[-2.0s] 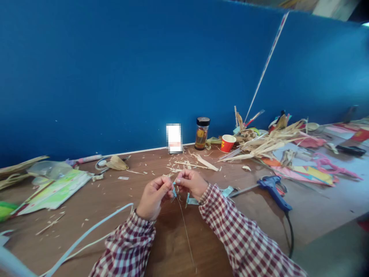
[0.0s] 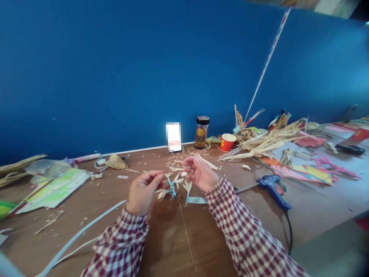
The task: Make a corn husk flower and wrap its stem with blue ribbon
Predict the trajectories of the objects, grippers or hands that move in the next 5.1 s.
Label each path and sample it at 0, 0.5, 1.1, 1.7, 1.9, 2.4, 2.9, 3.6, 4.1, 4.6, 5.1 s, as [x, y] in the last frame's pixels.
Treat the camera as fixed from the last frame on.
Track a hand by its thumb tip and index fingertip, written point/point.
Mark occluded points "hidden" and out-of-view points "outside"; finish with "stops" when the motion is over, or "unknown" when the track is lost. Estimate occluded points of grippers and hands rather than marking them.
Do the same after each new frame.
black-handled scissors: hidden hidden hidden [229, 198] [229, 198] [229, 198] [204, 182] [207, 153] [175, 180] [179, 188] [195, 176]
left hand: [163, 176]/[163, 173] [148, 175]/[140, 159] [144, 170]/[148, 167] [161, 173]/[170, 171] [157, 171]/[170, 169] [169, 180]/[166, 167] [168, 179]/[164, 166] [168, 179]/[165, 166] [173, 181]/[178, 178] [176, 182]/[181, 175] [179, 186]/[180, 183]
right hand: [193, 160]/[187, 161] [193, 168]/[191, 157] [190, 167]/[187, 161] [178, 172]/[176, 173] [192, 161]/[187, 167] [196, 154]/[196, 161] [203, 180]/[206, 181] [213, 145]/[213, 144] [185, 178]/[187, 175] [183, 191]/[179, 179] [197, 181]/[193, 169]

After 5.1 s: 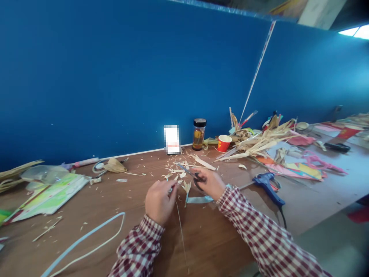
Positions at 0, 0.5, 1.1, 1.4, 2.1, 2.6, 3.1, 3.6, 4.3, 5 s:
black-handled scissors: [194, 176] [198, 168] [183, 184] stops
corn husk flower with trailing blue ribbon: [187, 190] [191, 189] [159, 165] [159, 155] [166, 160] stops
left hand: [178, 186]/[180, 184] [188, 193]/[186, 197] [163, 169]/[163, 169] [162, 159]/[161, 161] [169, 166]/[172, 165] [169, 164]/[175, 167] [169, 166]/[169, 167] stops
right hand: [196, 182]/[191, 170] [197, 176]/[196, 167] [175, 190]/[175, 179] [180, 192]/[177, 193] [184, 185]/[177, 191] [186, 185]/[176, 191] [185, 186]/[177, 190] [184, 188]/[177, 191] [185, 186]/[178, 189] [181, 189]/[177, 191]

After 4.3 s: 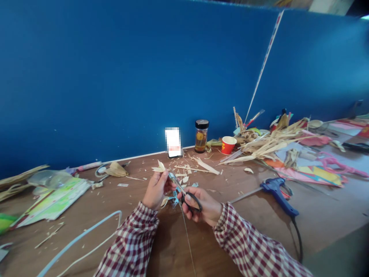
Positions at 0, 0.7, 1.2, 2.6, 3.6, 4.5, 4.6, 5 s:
right hand: [185, 195]/[179, 197] [181, 198]/[178, 199] [183, 195]/[179, 198] [192, 185]/[183, 197] [180, 201]/[180, 199] stops

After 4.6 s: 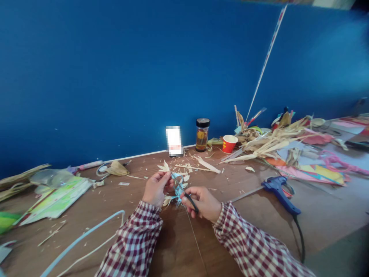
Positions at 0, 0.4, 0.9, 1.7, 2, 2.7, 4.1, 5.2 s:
left hand: [172, 172]/[169, 174] [172, 173]/[169, 174] [172, 172]/[168, 174] [173, 172]/[170, 173] [172, 173]/[169, 174] [174, 173]/[170, 174] [177, 174]/[173, 177] [178, 176]/[175, 179]
right hand: [181, 199]/[180, 198] [182, 197]/[182, 201] [181, 200]/[183, 202] [182, 197]/[185, 201] [182, 197]/[184, 201] [182, 201]/[186, 202] [183, 197]/[185, 198] [183, 197]/[185, 199]

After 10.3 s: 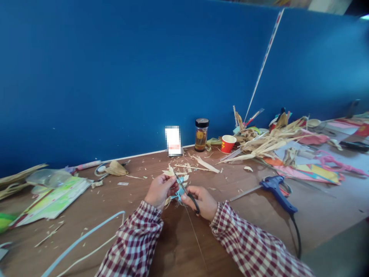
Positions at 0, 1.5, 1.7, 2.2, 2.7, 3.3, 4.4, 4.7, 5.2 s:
black-handled scissors: [186, 191] [187, 190] [187, 190] [187, 190] [186, 191] [187, 191] [187, 189] [192, 182] [202, 176]
right hand: [182, 198]/[186, 201] [186, 193]/[186, 201] [186, 194]/[186, 201] [185, 193]/[187, 201] [183, 198]/[185, 200] [183, 196]/[186, 201] [185, 191]/[185, 198] [190, 185]/[188, 193] [202, 189]/[206, 175]

